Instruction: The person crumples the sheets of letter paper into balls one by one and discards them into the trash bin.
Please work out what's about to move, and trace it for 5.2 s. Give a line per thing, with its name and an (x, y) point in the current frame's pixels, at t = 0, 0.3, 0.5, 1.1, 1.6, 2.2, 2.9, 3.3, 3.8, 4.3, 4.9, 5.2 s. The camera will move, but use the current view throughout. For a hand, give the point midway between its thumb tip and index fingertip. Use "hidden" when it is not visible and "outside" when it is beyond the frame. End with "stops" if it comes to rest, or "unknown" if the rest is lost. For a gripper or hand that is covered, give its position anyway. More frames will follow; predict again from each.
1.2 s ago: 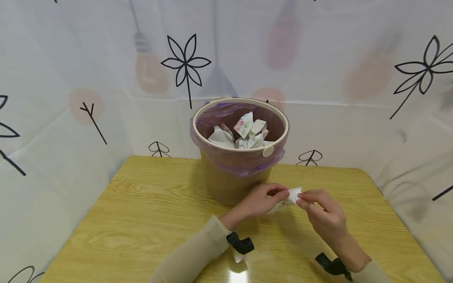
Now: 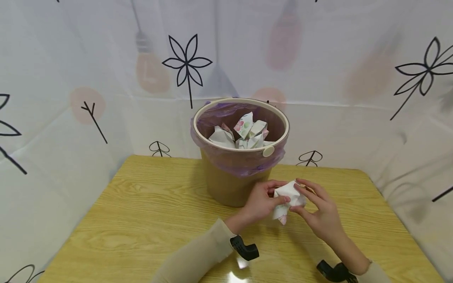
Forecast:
crumpled white letter paper: (288, 200) (287, 199) (290, 197) (294, 194) (294, 202) (289, 200) (289, 199) (289, 200) (294, 202) (295, 203) (298, 203) (298, 204)
left hand: (297, 192) (298, 194) (299, 196) (296, 194) (297, 199) (297, 194) (296, 195) (296, 197) (298, 196) (281, 197) (250, 195) (226, 182)

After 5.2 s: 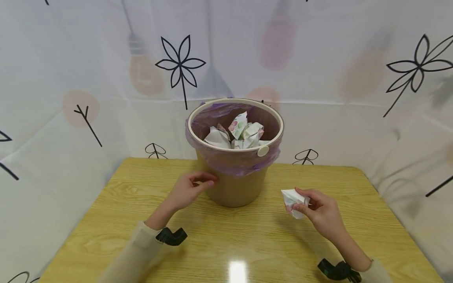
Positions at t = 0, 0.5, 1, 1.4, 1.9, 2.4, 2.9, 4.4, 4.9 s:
crumpled white letter paper: (294, 203) (295, 203) (299, 197) (304, 186) (312, 159) (314, 129) (290, 110) (221, 116) (218, 137)
left hand: (222, 182) (189, 146) (199, 136) (204, 139) stops
right hand: (302, 200) (301, 200) (306, 193) (312, 183) (320, 156) (322, 125) (297, 104) (224, 113) (224, 111)

